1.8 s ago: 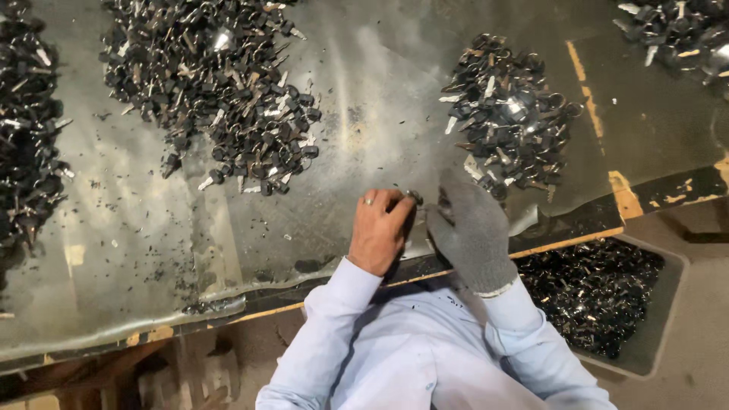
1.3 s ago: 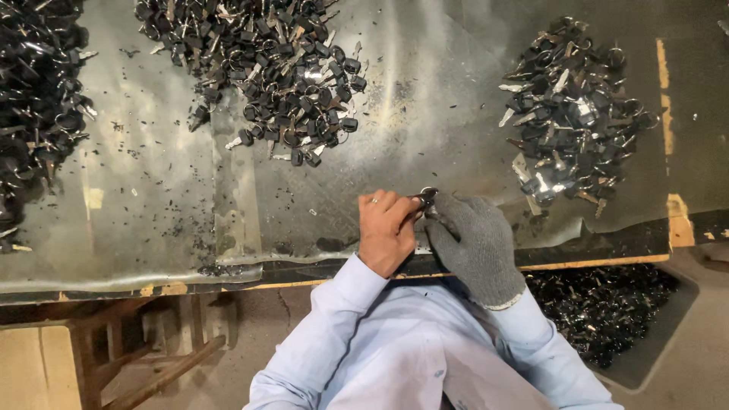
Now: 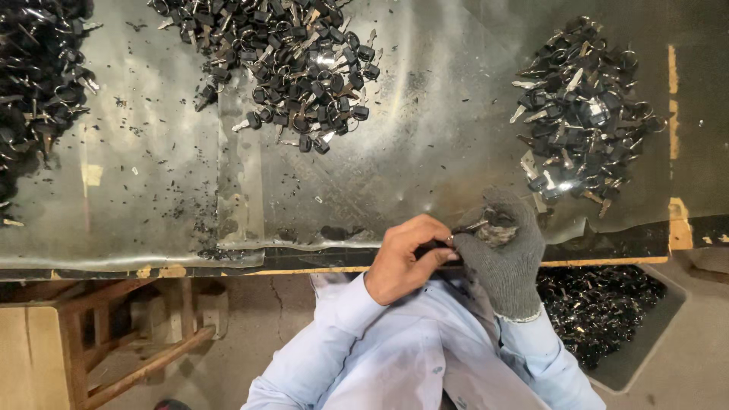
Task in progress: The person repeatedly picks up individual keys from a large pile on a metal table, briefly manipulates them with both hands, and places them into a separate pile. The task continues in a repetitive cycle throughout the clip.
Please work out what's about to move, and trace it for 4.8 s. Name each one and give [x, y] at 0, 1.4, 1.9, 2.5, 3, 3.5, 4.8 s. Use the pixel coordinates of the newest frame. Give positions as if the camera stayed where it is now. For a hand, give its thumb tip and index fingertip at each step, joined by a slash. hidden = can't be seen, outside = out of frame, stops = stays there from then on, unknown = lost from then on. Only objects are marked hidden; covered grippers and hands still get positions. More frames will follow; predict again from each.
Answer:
black-headed keys on a ring: [447, 240] [435, 177] [437, 172] [437, 180] [419, 193] [404, 169] hidden
small trimming blade with wrapped handle: [490, 227] [452, 204] [440, 210] [447, 219] [436, 235] [503, 222] [502, 247]
left hand: [452, 251]/[452, 232] [417, 201]/[425, 185] [421, 196]/[428, 190] [423, 210]/[422, 179] [409, 217]/[409, 196] [409, 193]/[414, 186] [400, 227]/[409, 213]
right hand: [459, 231]/[493, 193] [439, 204]/[444, 184] [433, 203]/[435, 189] [435, 213]/[437, 196] [421, 231]/[427, 209] [484, 232]/[510, 197] [475, 253]/[489, 224]

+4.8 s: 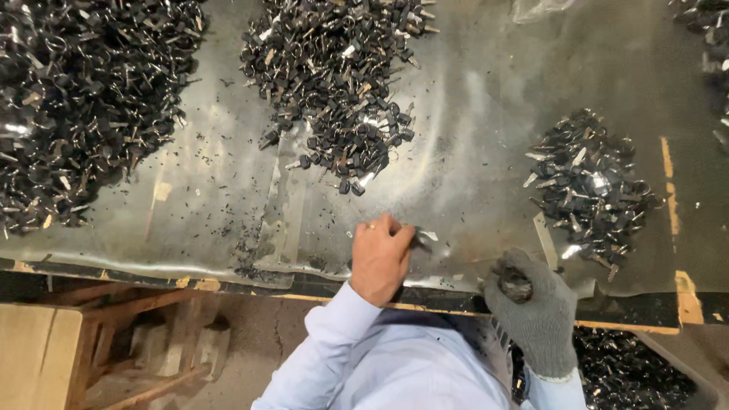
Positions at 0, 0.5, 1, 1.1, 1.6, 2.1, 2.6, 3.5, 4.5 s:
black-headed keys on a ring: [421, 238] [466, 237] [452, 235] [453, 235] [457, 227] [459, 269] [465, 260] [459, 231] [450, 216]
small trimming blade with wrapped handle: [511, 281] [483, 277] [461, 257] [468, 253] [480, 264] [494, 277] [506, 268] [471, 255] [470, 260]
left hand: [415, 250]/[424, 237] [458, 248]/[461, 236] [440, 256]/[450, 247] [443, 248]/[448, 237] [444, 248]/[454, 235] [467, 285]/[464, 258] [457, 271]/[461, 248] [443, 249]/[448, 241] [429, 234]/[438, 218]
right hand: [485, 285]/[500, 259] [474, 275]/[489, 243] [455, 257]/[458, 237] [458, 254]/[462, 232] [452, 248]/[455, 234] [461, 279]/[493, 244] [476, 271]/[506, 237] [463, 253]/[472, 231] [458, 259]/[466, 237]

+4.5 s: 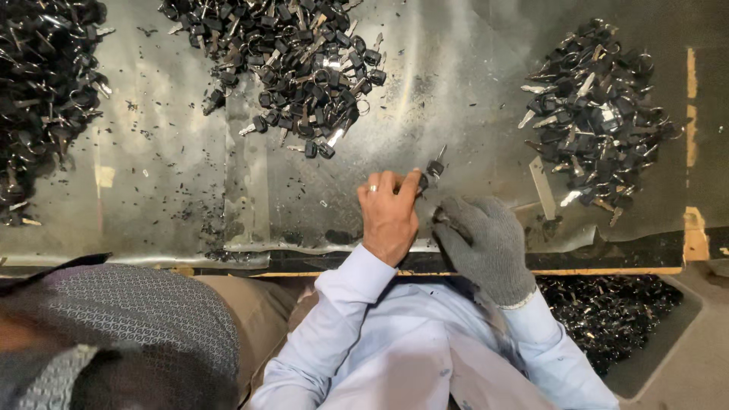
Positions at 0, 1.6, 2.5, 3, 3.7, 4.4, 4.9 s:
black-headed keys on a ring: hidden hidden [453, 185] [456, 182] [446, 177] [441, 179] [432, 184]
small trimming blade with wrapped handle: [452, 224] [548, 276] [464, 215] [455, 216] [453, 209] [479, 197] [444, 216]
left hand: [408, 195]/[417, 177] [522, 175]/[533, 147] [437, 206]/[442, 198] [431, 210]/[441, 203] [419, 196]/[434, 178] [427, 206]/[435, 190] [412, 212]/[423, 201]

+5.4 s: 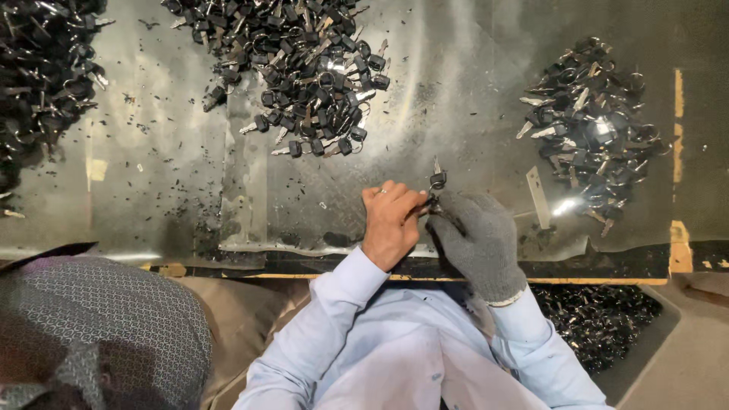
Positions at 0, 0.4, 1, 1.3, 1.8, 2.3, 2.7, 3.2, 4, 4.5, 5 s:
black-headed keys on a ring: [436, 186] [437, 182] [441, 186] [438, 190] [425, 197] [412, 197] [381, 131] stops
small trimming blade with wrapped handle: [450, 219] [441, 218] [438, 228] [449, 222] [431, 237] [442, 231] [533, 241] [519, 245] [511, 245] stops
left hand: [417, 209]/[425, 199] [419, 205]/[424, 192] [420, 214]/[420, 187] [413, 211]/[416, 198] [416, 223]/[417, 197] [422, 237]/[419, 207] [508, 142]/[503, 117] [545, 155]/[547, 140] [480, 227]/[484, 217] stops
right hand: [436, 217]/[439, 197] [433, 216]/[434, 199] [434, 220]/[437, 197] [437, 225]/[435, 203] [427, 228]/[426, 203] [431, 229]/[429, 211] [522, 247]/[535, 214] [501, 263]/[525, 219] [491, 260]/[520, 219] [489, 259]/[517, 221] [483, 257]/[513, 222]

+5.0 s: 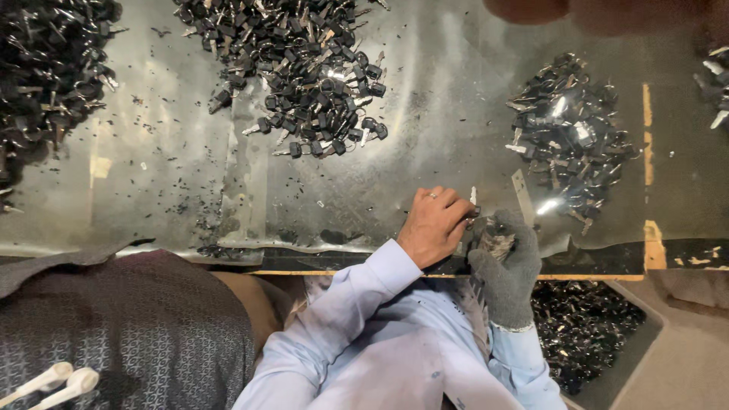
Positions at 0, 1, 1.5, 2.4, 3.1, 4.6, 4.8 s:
black-headed keys on a ring: [473, 208] [442, 253] [430, 194] [429, 182] [443, 244] [422, 192] [422, 188]
small trimming blade with wrapped handle: [493, 240] [479, 255] [456, 231] [428, 215] [483, 228] [437, 218] [420, 226]
left hand: [465, 225]/[471, 213] [433, 271]/[457, 260] [417, 218]/[421, 211] [408, 211]/[419, 195] [432, 260]/[435, 234] [410, 212]/[412, 203] [408, 216]/[413, 205]
right hand: [472, 251]/[500, 217] [459, 277]/[459, 230] [444, 232]/[454, 212] [425, 217]/[428, 193] [459, 240]/[474, 203] [426, 218]/[434, 195] [418, 222]/[418, 204]

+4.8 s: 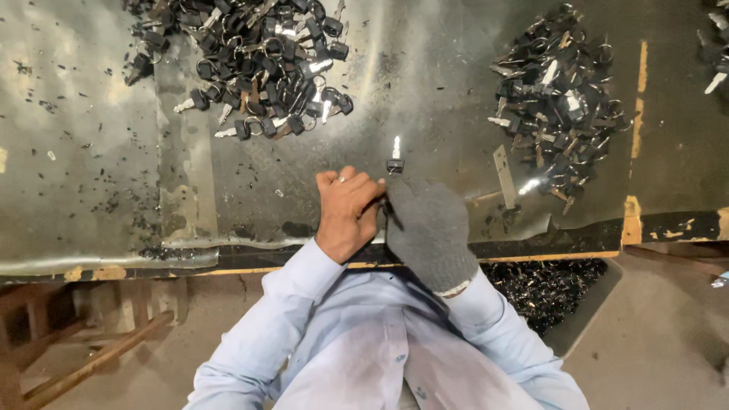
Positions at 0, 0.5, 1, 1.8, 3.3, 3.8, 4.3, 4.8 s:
black-headed keys on a ring: [394, 167] [373, 180] hidden hidden hidden hidden hidden hidden
black-headed keys on a ring: hidden hidden hidden [437, 185] [398, 162] [405, 169] [403, 167] [383, 179]
small trimming blade with wrapped handle: [392, 213] [401, 226] [485, 223] [459, 203] [407, 203] [406, 217] [414, 213] [390, 230]
left hand: [379, 199]/[385, 188] [361, 201]/[350, 166] [367, 101]/[360, 53] [421, 214]/[432, 197] [371, 185]/[381, 165] [385, 201]/[387, 173] [383, 215]/[379, 177] [371, 221]/[369, 194]
right hand: [390, 208]/[389, 188] [388, 230]/[394, 204] [487, 242]/[484, 199] [442, 212]/[456, 177] [397, 201]/[399, 182] [401, 207]/[402, 188] [398, 208]/[399, 194] [384, 224]/[386, 201]

